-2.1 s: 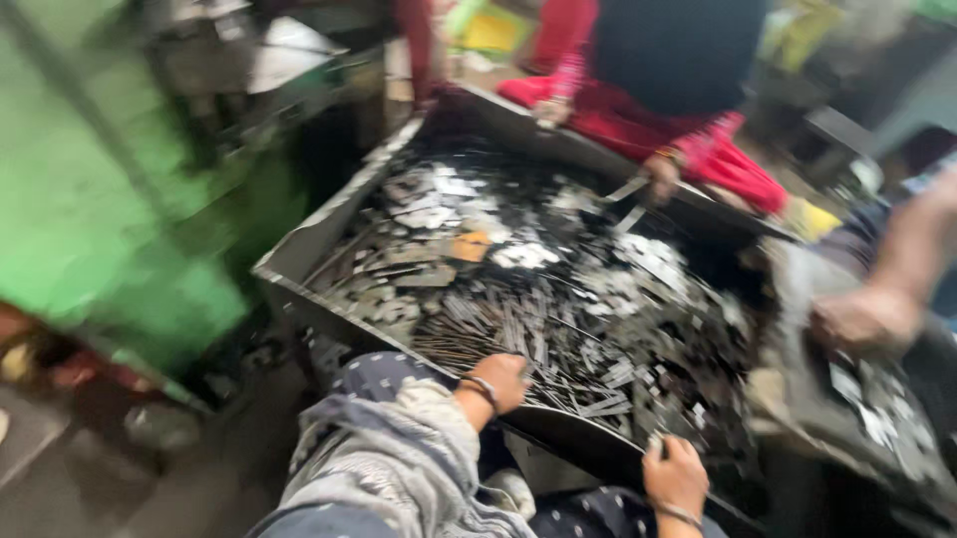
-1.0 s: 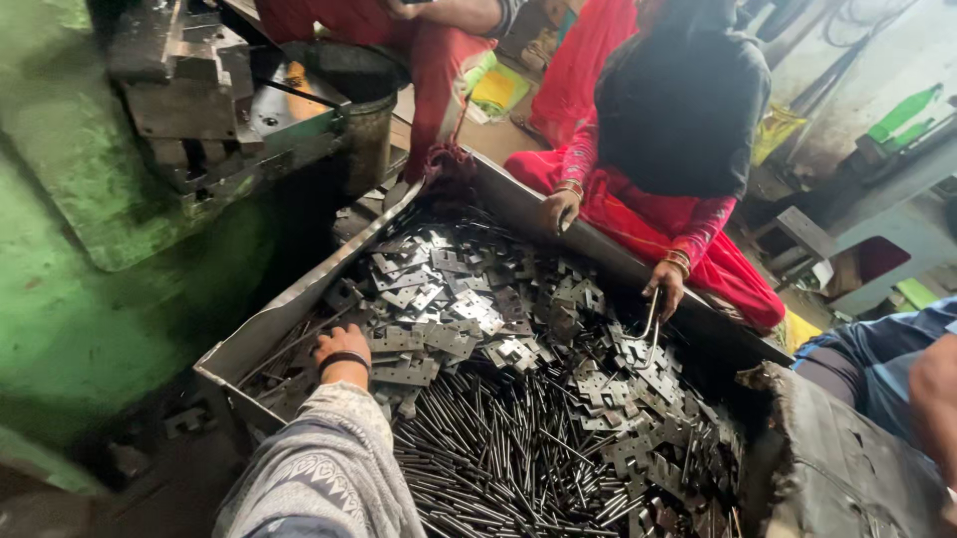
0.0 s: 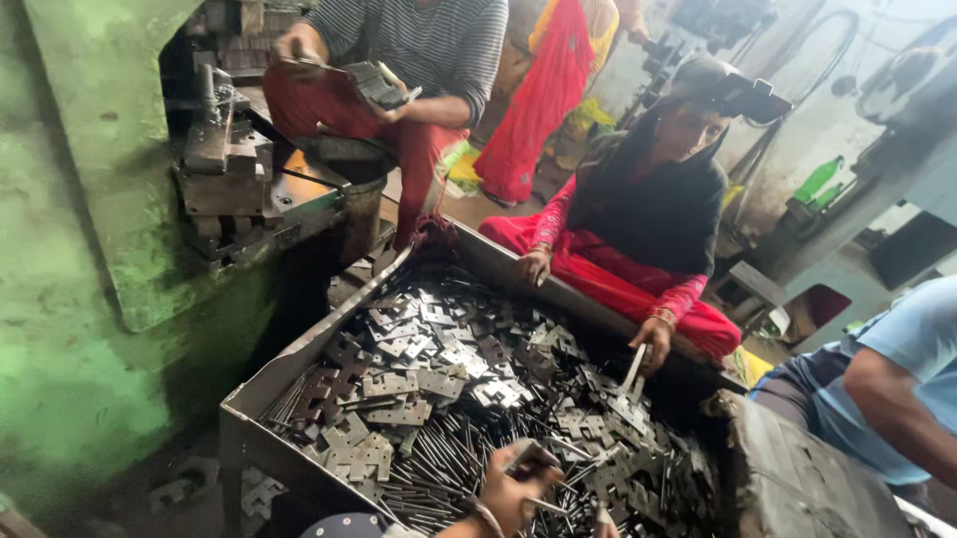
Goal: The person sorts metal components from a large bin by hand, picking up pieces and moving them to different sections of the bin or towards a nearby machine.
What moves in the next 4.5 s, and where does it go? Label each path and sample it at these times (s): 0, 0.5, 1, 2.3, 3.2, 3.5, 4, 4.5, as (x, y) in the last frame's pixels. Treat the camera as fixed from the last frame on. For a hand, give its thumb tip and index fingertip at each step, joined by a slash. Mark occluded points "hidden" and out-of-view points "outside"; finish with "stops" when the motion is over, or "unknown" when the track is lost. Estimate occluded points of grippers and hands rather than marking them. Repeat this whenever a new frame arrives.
U-shaped metal rod tool: hidden (603, 507) hidden (472, 443) (450, 492) (513, 491) (444, 457) (519, 498)
notched steel hinge plate: (528, 460) (500, 452) (358, 418) (380, 451) (380, 439) stops
left hand: (558, 471)/(554, 470) (495, 424)/(506, 423) (372, 427)/(357, 405) (370, 461)/(372, 442) (370, 449)/(365, 434) stops
right hand: (856, 356)/(875, 342) (867, 346)/(891, 328) (892, 318)/(920, 297) (477, 472)/(498, 440) outside/(483, 493) outside/(523, 473) (490, 498)/(463, 441) (551, 535)/(539, 473)

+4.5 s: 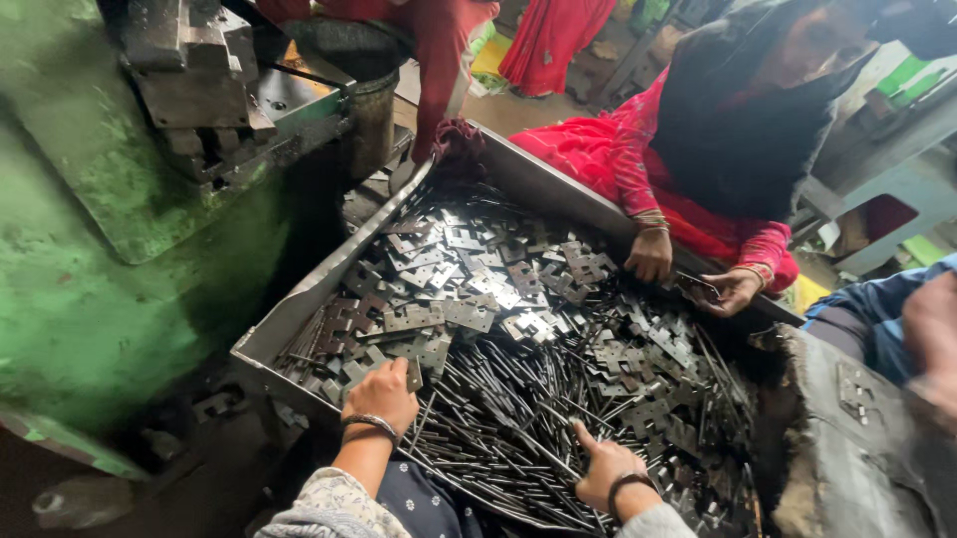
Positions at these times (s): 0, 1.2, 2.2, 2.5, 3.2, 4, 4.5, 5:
U-shaped metal rod tool: (556, 441) (589, 474) (402, 273) (440, 343) (432, 351) (766, 518) (767, 508) (671, 475)
left hand: (408, 391)/(402, 372) (406, 387)/(402, 367) (410, 370)/(406, 338) (404, 367)/(401, 340) (411, 358)/(413, 332) unknown
right hand: (589, 481)/(577, 417) (627, 518)/(613, 452) (434, 304)/(434, 264) (474, 378)/(462, 328) (458, 407)/(451, 362) (735, 515)/(761, 535) (741, 494)/(751, 514) (678, 535)/(691, 521)

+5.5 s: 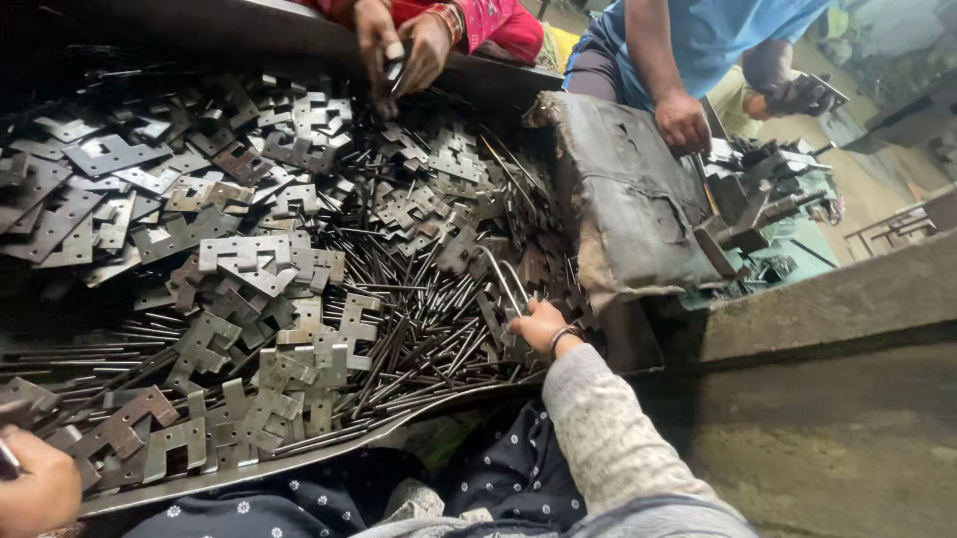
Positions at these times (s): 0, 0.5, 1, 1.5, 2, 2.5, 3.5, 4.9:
U-shaped metal rod tool: (505, 284) (494, 281) (460, 304) (477, 202) (494, 268) (498, 296) (441, 246) (393, 385)
notched steel hinge plate: (7, 453) (34, 422) (5, 434) (24, 448) (22, 453) (20, 455) (13, 466) outside
left hand: (29, 441)/(39, 420) (24, 442)/(40, 423) (11, 445)/(31, 422) (25, 446)/(26, 442) (23, 449)/(24, 448) (12, 463)/(23, 446) (15, 468)/(25, 449) (8, 483)/(22, 460)
right hand: (511, 328)/(524, 319) (486, 314)/(502, 306) (498, 356)/(505, 305) (478, 243)/(508, 213) (519, 300)/(525, 276) (536, 318)/(529, 296) (431, 251)/(432, 228) (388, 356)/(367, 328)

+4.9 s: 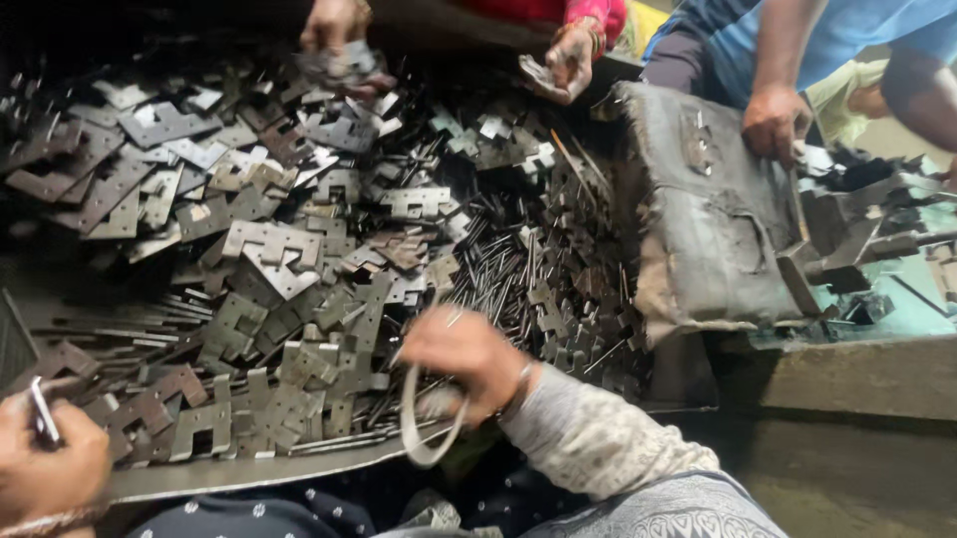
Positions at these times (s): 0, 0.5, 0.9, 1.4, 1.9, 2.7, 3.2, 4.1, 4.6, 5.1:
U-shaped metal rod tool: (431, 415) (463, 321) (456, 392) (383, 262) (418, 357) (338, 394) (80, 387) stops
notched steel hinge plate: (43, 415) (62, 419) (78, 415) (78, 420) (68, 407) outside (6, 511) (259, 390) (414, 448) (743, 302)
notched steel hinge plate: hidden hidden hidden hidden hidden hidden (383, 373) (573, 407) (433, 454) (752, 308)
left hand: (55, 431)/(70, 411) (68, 415)/(69, 409) (83, 411)/(88, 404) (84, 407)/(76, 400) (85, 397)/(84, 384) (14, 429)/(17, 426) (86, 434)/(68, 426) (314, 352)/(310, 343) (360, 363)/(407, 355) (361, 376)/(315, 365)
right hand: (430, 383)/(412, 348) (454, 313)/(452, 293) (438, 391)/(431, 357) (390, 246)/(362, 233) (402, 360)/(391, 338) (345, 392)/(299, 379) (414, 372)/(381, 355) (550, 337)/(541, 325) (452, 421)/(432, 379) (715, 267)/(720, 242)

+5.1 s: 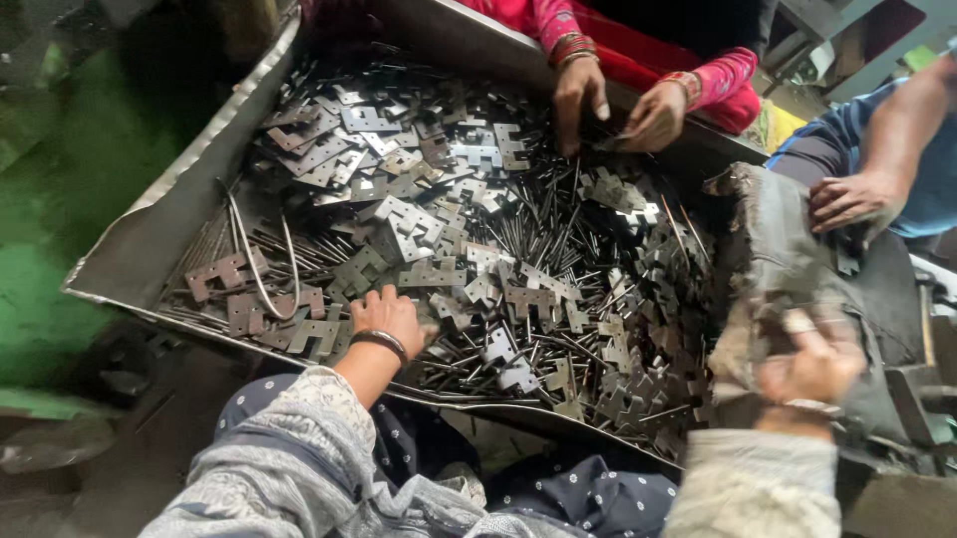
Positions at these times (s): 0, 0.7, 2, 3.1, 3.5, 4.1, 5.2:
notched steel hinge plate: (792, 321) (779, 301) (779, 301) (779, 301) (779, 301) hidden hidden
notched steel hinge plate: (800, 326) (785, 305) (785, 305) (785, 305) (785, 305) hidden hidden
notched steel hinge plate: hidden (421, 260) (523, 295) (399, 219) (451, 289) (429, 301) (823, 330)
dark steel hinge plate: hidden hidden hidden (527, 275) (532, 277) (530, 292) (839, 335)
left hand: (438, 328)/(405, 311) (462, 279)/(465, 276) (496, 319)/(484, 288) (421, 271)/(402, 226) (477, 327)/(486, 324) (457, 287)/(470, 276) (424, 327)/(418, 309)
right hand: (788, 322)/(798, 300) (519, 306)/(519, 258) (574, 331)/(573, 296) (538, 295)/(536, 259) (553, 303)/(548, 271) (560, 320)/(571, 287) (847, 356)/(863, 335)

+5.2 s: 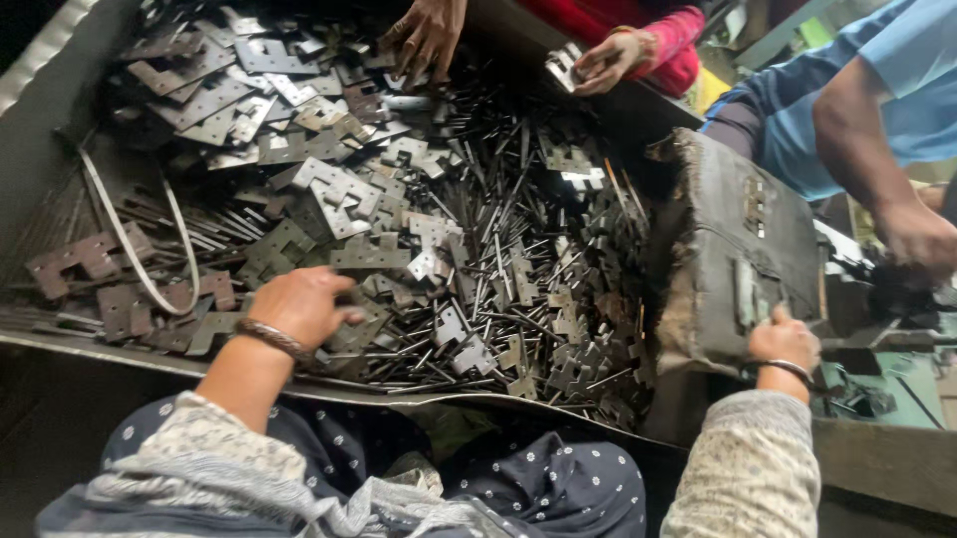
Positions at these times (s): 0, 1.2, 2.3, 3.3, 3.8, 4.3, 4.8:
pair of steel hinge leaves: hidden (572, 276) (735, 279) (741, 304) (741, 304) (741, 304) hidden
pair of steel hinge leaves: hidden hidden hidden (480, 319) (623, 294) (441, 313) (696, 284)
left hand: (355, 311)/(346, 290) (390, 290)/(390, 279) (376, 335)/(365, 292) (397, 313)/(402, 293) (362, 268)/(367, 249) (430, 281)/(458, 294) (330, 305)/(296, 283)
right hand: (762, 313)/(776, 294) (594, 263)/(586, 252) (723, 311)/(739, 282) (529, 335)/(495, 312) (647, 290)/(649, 279) (462, 342)/(472, 282) (699, 305)/(703, 283)

